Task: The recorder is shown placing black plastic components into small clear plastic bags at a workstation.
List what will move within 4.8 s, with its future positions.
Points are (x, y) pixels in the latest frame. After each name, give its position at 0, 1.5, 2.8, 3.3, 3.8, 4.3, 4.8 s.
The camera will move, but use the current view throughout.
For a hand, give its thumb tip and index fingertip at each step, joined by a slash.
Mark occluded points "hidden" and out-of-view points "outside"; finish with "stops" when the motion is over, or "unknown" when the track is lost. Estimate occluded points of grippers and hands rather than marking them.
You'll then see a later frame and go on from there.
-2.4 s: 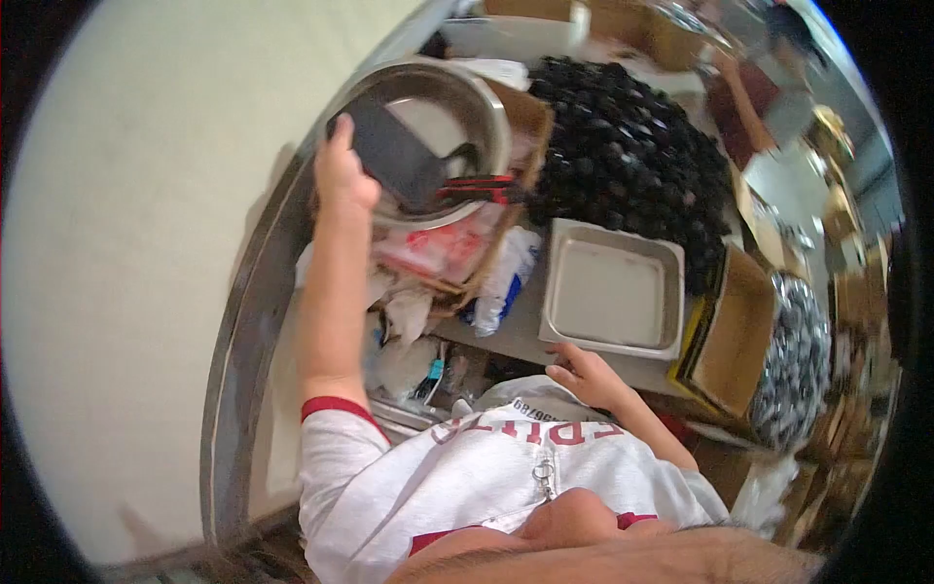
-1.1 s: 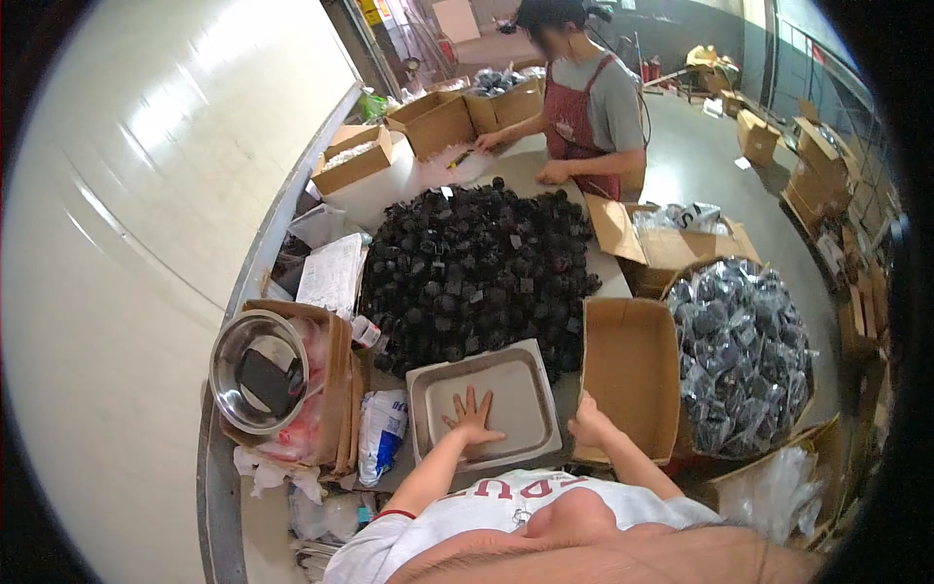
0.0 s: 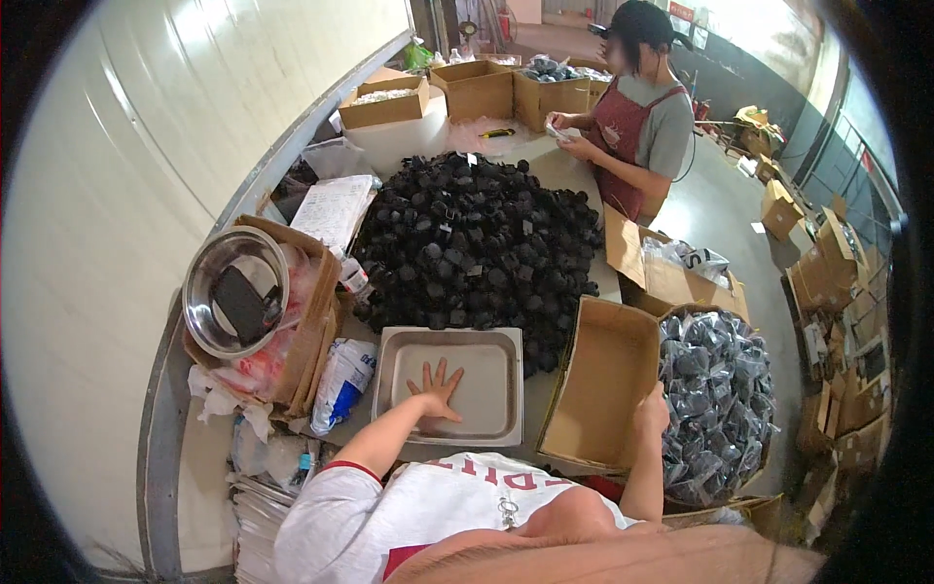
shallow cardboard box: (601, 384) (608, 360) (606, 365) (607, 375) stops
right hand: (650, 398)/(658, 388) (646, 385)/(663, 367) (644, 386)/(661, 368) (644, 385)/(661, 369) (657, 379)/(660, 373) (627, 377)/(638, 361) (589, 377)/(600, 345)

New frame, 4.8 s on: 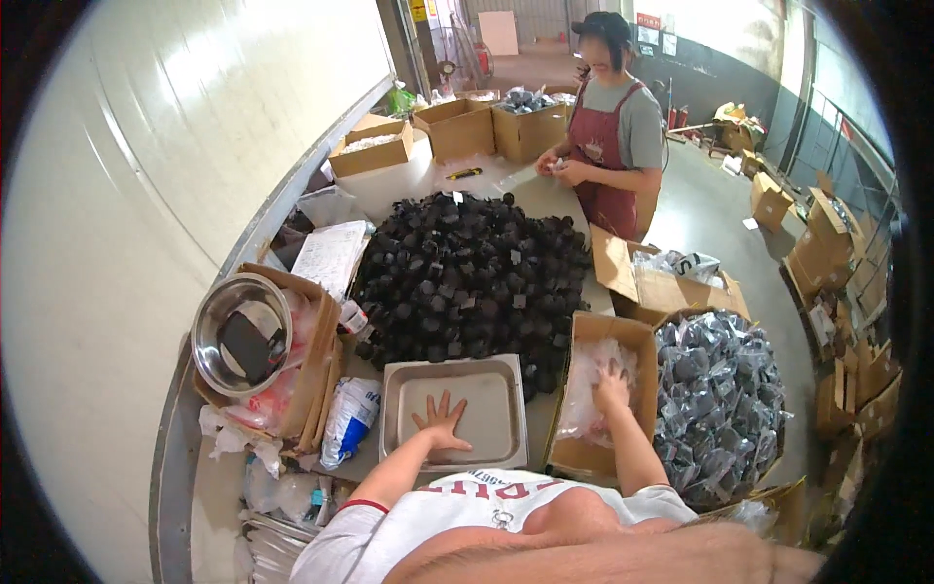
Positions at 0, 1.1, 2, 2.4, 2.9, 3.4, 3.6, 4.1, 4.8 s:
small clear plastic bag: hidden (613, 369) (532, 393) (528, 439) (520, 435) (497, 436) (488, 437) (483, 440) (495, 433)
black plastic component: hidden hidden hidden hidden hidden hidden hidden (518, 306) (498, 420)
left hand: (469, 452)/(463, 401) (532, 449)/(530, 432) (528, 422)/(528, 426) (532, 432)/(527, 431) (514, 423)/(506, 427) (481, 428)/(495, 428) (475, 432)/(494, 416) (470, 437)/(481, 420) (492, 440)/(503, 421)
right hand: (591, 392)/(599, 358) (625, 386)/(626, 382) (529, 436)/(534, 421) (536, 433)/(538, 432) (522, 446)/(524, 437) (519, 364)/(520, 353) (514, 306)/(516, 281) (513, 313)/(515, 295) (510, 430)/(504, 413)

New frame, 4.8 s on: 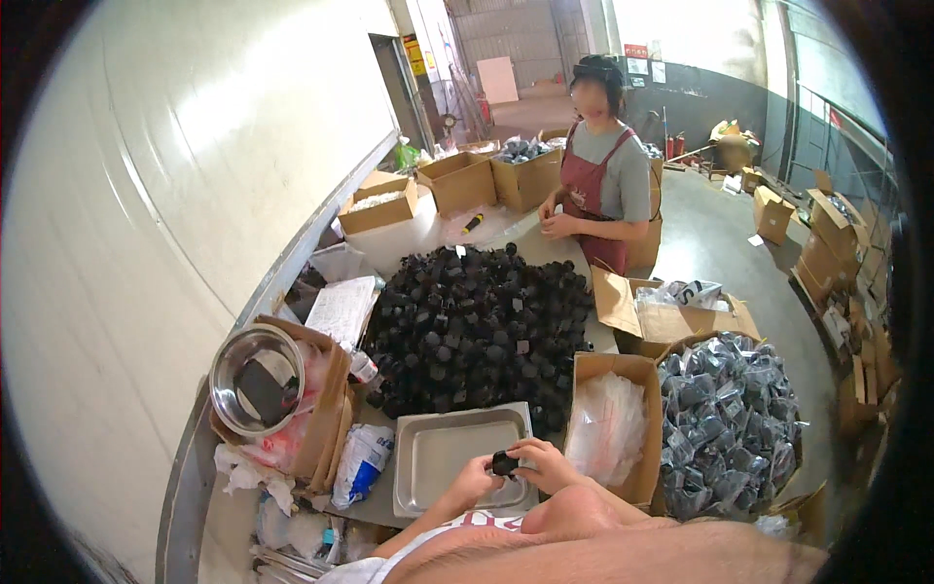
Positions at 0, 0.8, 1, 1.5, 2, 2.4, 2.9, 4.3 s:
small clear plastic bag: (502, 476) (500, 473) (504, 481) (490, 473) (451, 411) (485, 440) (494, 462) (521, 486)
black plastic component: (504, 463) (500, 473) (504, 479) (490, 473) (451, 415) (491, 444) (498, 468) (519, 489)
black plastic component: hidden hidden hidden hidden (509, 342) (488, 411) (495, 455) (527, 480)
left hand: (500, 482)/(510, 464) (493, 479)/(498, 454) (490, 483)/(492, 458) (478, 479)/(477, 454) (445, 430)/(439, 397) (485, 459)/(490, 422) (495, 474)/(503, 438) (504, 504)/(503, 500)
right hand: (516, 472)/(509, 455) (493, 388)/(488, 365) (489, 378)/(489, 363) (511, 367)/(509, 341) (519, 341)/(513, 330) (496, 427)/(503, 381) (505, 465)/(501, 438) (551, 493)/(551, 487)

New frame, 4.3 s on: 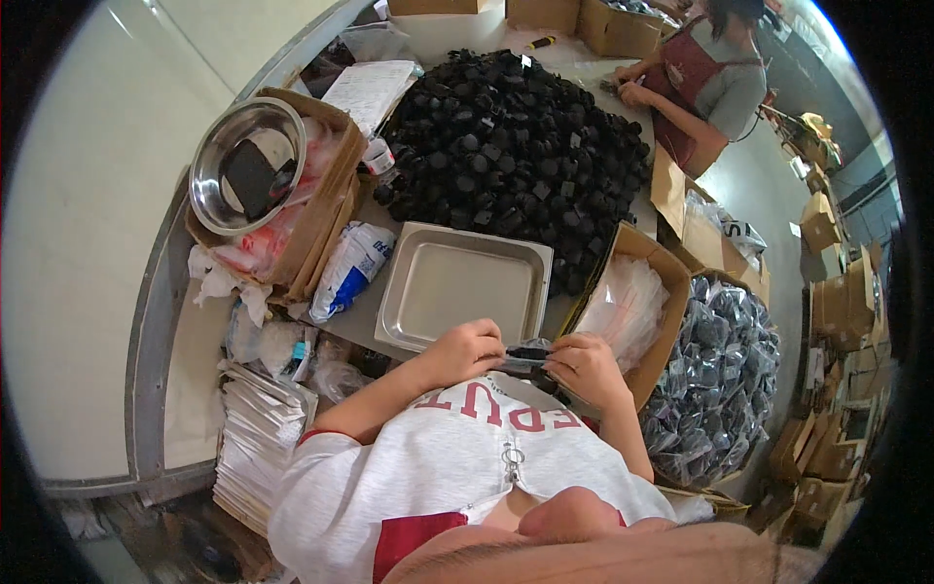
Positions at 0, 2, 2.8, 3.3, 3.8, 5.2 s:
small clear plastic bag: (527, 353) (413, 280) stops
small clear plastic bag: hidden hidden (643, 310) (560, 313) (531, 316) (499, 332)
black plastic component: (522, 355) (409, 289) stops
black plastic component: (536, 349) (418, 273) stops
left hand: (499, 365)/(500, 359) (465, 293)/(455, 289) (529, 337)/(526, 315) (547, 343)/(560, 323) (529, 331)/(534, 334) (485, 299)/(476, 300)
right hand: (550, 369)/(552, 362) (594, 298)/(597, 296) (638, 315)/(640, 322) (606, 321)/(613, 322) (557, 333)/(565, 312) (513, 350)/(515, 339)

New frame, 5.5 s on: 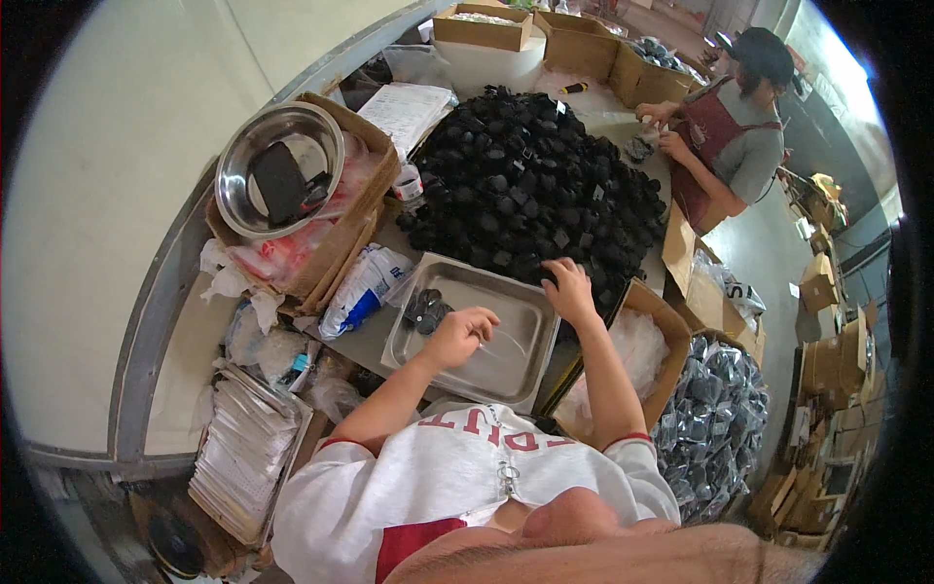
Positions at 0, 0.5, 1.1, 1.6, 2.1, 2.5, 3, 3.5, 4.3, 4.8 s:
small clear plastic bag: (492, 347) (492, 343) (516, 343) (500, 340) (513, 350) (512, 348) (502, 357) (508, 359) (514, 370) (538, 383)
black plastic component: (552, 276) (532, 279) (515, 337) (495, 341) (506, 355) (501, 348) (496, 356) (499, 358) hidden hidden
black plastic component: hidden hidden hidden (585, 277) (559, 324) (535, 343) (503, 344) (511, 354) hidden hidden
left hand: (475, 339)/(483, 337) (478, 337)/(496, 319) (510, 352)/(527, 316) (484, 349)/(506, 318) (494, 357)/(515, 323) (493, 358)/(517, 323) (491, 361)/(508, 330) (476, 355)/(476, 340) (462, 351)/(475, 341) (491, 353)/(494, 352)
right hand: (544, 284)/(543, 266) (542, 287)/(555, 260) (523, 357)/(522, 351) (585, 288)/(580, 269) (564, 316)/(568, 297) (528, 355)/(541, 323) (510, 356)/(505, 349) (521, 369)/(521, 363) (505, 369)/(506, 361) (505, 366)/(510, 356)

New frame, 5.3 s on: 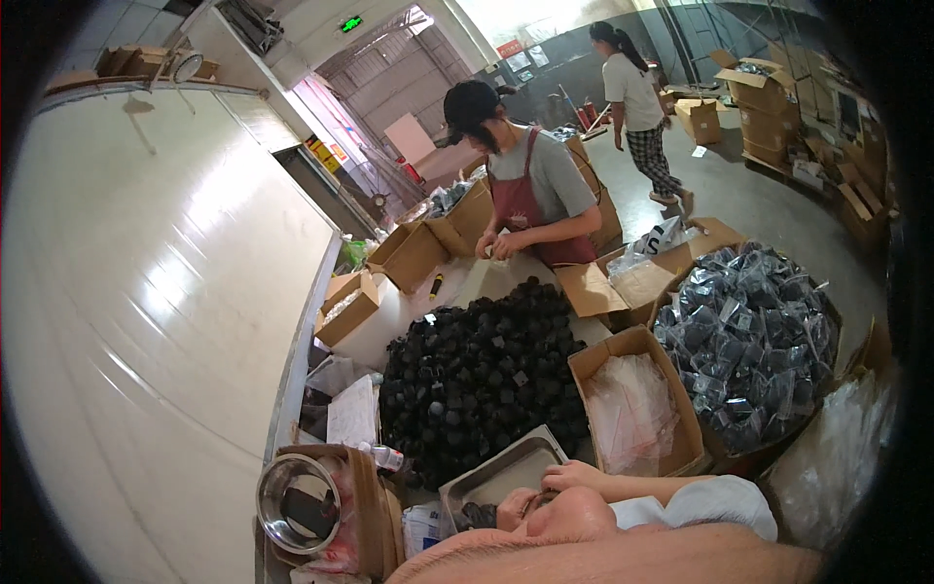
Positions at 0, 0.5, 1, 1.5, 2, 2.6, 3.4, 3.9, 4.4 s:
small clear plastic bag: (540, 499) (533, 507) (485, 530) stops
small clear plastic bag: hidden hidden hidden hidden (578, 415) (547, 466) (544, 492) (556, 499) (532, 507)
black plastic component: hidden (527, 508) (479, 535) (479, 535) (479, 535) (479, 535) (479, 535) (479, 535) hidden
black plastic component: (544, 498) (541, 504) (494, 527) (494, 527) (494, 527) (494, 527) (494, 527) (494, 527) hidden
left hand: (539, 496)/(539, 492) (518, 506)/(514, 509) (448, 528)/(435, 528) (522, 530)/(499, 521) (558, 492)/(559, 483) (549, 493)/(554, 496) (551, 490)/(556, 495) (573, 503)/(572, 508) (513, 511)/(510, 512)
right hand: (549, 498)/(546, 490) (555, 497)/(549, 492) (604, 434)/(602, 419) (615, 441)/(613, 431) (588, 439)/(585, 430) (555, 507)/(538, 483) (560, 498)/(556, 486) (569, 494)/(564, 491) (558, 494)/(544, 486)

